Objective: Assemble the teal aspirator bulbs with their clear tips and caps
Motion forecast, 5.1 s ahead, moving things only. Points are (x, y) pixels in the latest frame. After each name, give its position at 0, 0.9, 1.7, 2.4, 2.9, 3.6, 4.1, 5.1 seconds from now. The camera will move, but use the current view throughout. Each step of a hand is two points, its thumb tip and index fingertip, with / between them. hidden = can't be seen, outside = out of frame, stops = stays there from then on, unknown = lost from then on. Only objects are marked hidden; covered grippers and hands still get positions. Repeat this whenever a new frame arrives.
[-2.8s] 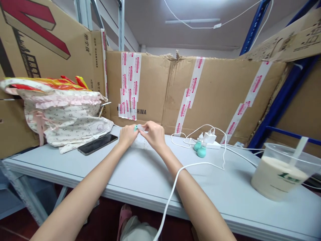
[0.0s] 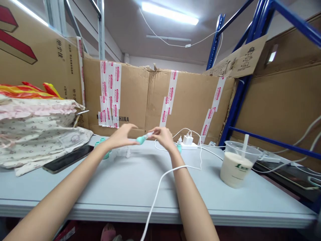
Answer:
clear aspirator tip: (148, 135) (139, 137) (139, 137) (139, 136) (138, 138) (143, 136) (139, 136) (134, 135)
small clear cap: hidden (148, 131) (144, 137) (143, 135) (141, 136) hidden hidden (140, 137)
left hand: (136, 140)/(137, 128) (145, 136)/(144, 130) (145, 138)/(142, 137) (141, 136)/(139, 135) (139, 136)/(137, 137) (141, 138)/(141, 141) (139, 137)/(140, 139) (139, 136)/(139, 138)
right hand: (150, 135)/(149, 132) (148, 131)/(148, 131) (145, 135)/(143, 136) (144, 134)/(143, 134) (141, 136)/(142, 136) (147, 138)/(146, 137) (143, 136)/(143, 138) (142, 137)/(141, 137)

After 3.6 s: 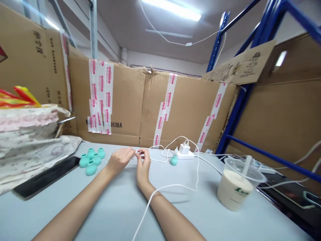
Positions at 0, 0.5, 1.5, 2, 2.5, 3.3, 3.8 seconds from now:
clear aspirator tip: (135, 153) (132, 152) (126, 150) (124, 149) (126, 150) (126, 150) (108, 140)
small clear cap: hidden hidden (131, 151) (130, 151) (133, 151) (132, 151) (113, 142)
left hand: (132, 153)/(133, 155) (131, 151)/(132, 153) (131, 150)/(131, 151) (133, 150)/(130, 151) (136, 150)/(132, 151) (136, 151)/(132, 152) (117, 140)/(116, 141)
right hand: (139, 152)/(138, 151) (135, 151)/(135, 152) (135, 152)/(134, 150) (135, 151)/(134, 150) (137, 150)/(138, 150) (135, 151)/(136, 152) (127, 156)/(128, 153)

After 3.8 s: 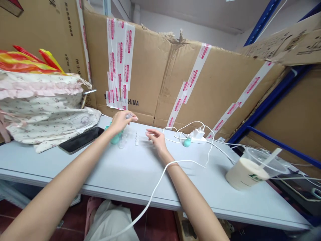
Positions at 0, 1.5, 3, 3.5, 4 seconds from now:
teal aspirator bulb: hidden hidden (110, 116) (121, 131) (122, 134)
clear aspirator tip: (129, 116) (123, 126) (113, 110) (130, 128) (131, 131)
small clear cap: (135, 118) (130, 129) (137, 144) stops
left hand: (137, 117)/(136, 118) (129, 128)/(129, 129) (117, 115)/(113, 105) (127, 122)/(130, 131) (128, 121)/(130, 136)
right hand: (147, 132)/(147, 130) (127, 131)/(128, 129) (133, 141)/(136, 137) (133, 130)/(130, 126) (134, 129)/(134, 130)

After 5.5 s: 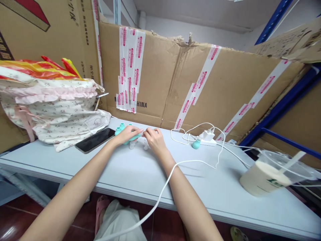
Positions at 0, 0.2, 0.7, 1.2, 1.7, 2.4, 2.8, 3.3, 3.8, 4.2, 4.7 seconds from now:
teal aspirator bulb: (135, 137) (134, 137) (136, 138) (135, 137) (136, 136) (133, 136) (131, 131) (110, 126) (115, 126) (120, 127) (122, 128)
clear aspirator tip: (143, 133) (143, 133) (144, 134) (142, 132) (141, 130) (139, 132) (137, 128) (114, 119) (118, 119) (124, 121) (125, 122)
left hand: (142, 130)/(137, 139) (143, 130)/(136, 138) (143, 129)/(139, 138) (143, 128)/(138, 136) (138, 125)/(140, 134) (135, 129)/(136, 129) (136, 130)/(134, 124) (115, 121)/(112, 119) (119, 124)/(116, 118) (124, 126)/(122, 120) (125, 126)/(124, 120)
right hand: (144, 135)/(144, 135) (143, 134)/(144, 134) (144, 133)/(145, 132) (144, 131)/(145, 131) (143, 130)/(144, 129) (141, 132)/(142, 131) (143, 129)/(141, 128) (142, 140)/(140, 142) (141, 143)/(140, 144) stops

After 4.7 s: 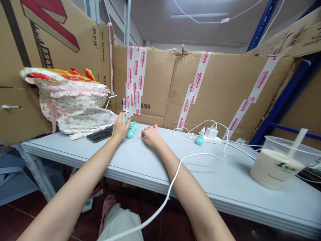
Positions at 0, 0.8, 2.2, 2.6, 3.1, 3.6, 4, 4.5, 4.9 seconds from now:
teal aspirator bulb: (127, 119) (132, 122) (123, 123) (122, 131) stops
teal aspirator bulb with clear tip: (199, 140) (199, 140) (199, 140) (199, 140) (199, 140) (201, 139) (163, 120) (159, 126) (159, 126)
clear aspirator tip: (130, 114) (139, 121) (134, 137) (136, 139) (136, 140) (136, 140) hidden hidden hidden
left hand: (130, 120)/(129, 114) (135, 123)/(137, 118) (125, 120)/(122, 121) (126, 127)/(121, 127) (127, 125)/(123, 126) (140, 111)/(139, 114) (165, 128)/(167, 111) (163, 127)/(164, 116) (166, 125)/(167, 119)
right hand: (144, 137)/(143, 138) (137, 122)/(140, 120) (132, 139)/(132, 134) (134, 143)/(135, 138) (135, 130)/(137, 129) (205, 131)/(204, 129) (172, 119)/(169, 112) (163, 126)/(163, 126) (168, 123)/(165, 122)

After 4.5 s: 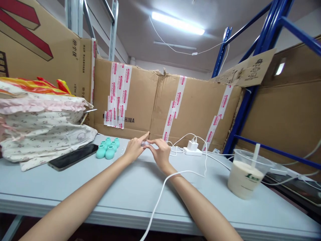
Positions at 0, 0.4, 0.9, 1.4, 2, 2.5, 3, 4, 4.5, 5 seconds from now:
teal aspirator bulb with clear tip: (144, 143) (145, 143) (145, 144) (144, 143) (143, 143) (143, 144) (146, 144) (144, 145) (112, 126) (118, 131)
left hand: (148, 144)/(148, 132) (151, 143)/(151, 135) (147, 144)/(149, 141) (147, 143)/(148, 139) (148, 143)/(148, 141) (149, 144)/(148, 140) (148, 144)/(148, 140) (147, 145)/(149, 142) (120, 125)/(118, 124) (125, 131)/(123, 130)
right hand: (148, 144)/(148, 143) (153, 140)/(150, 139) (152, 140)/(151, 139) (151, 142)/(151, 142) (151, 142)/(150, 142) (151, 142)/(150, 142) (151, 142)/(151, 141) (150, 142)/(150, 142) (139, 138)/(140, 139) (131, 150)/(128, 150)

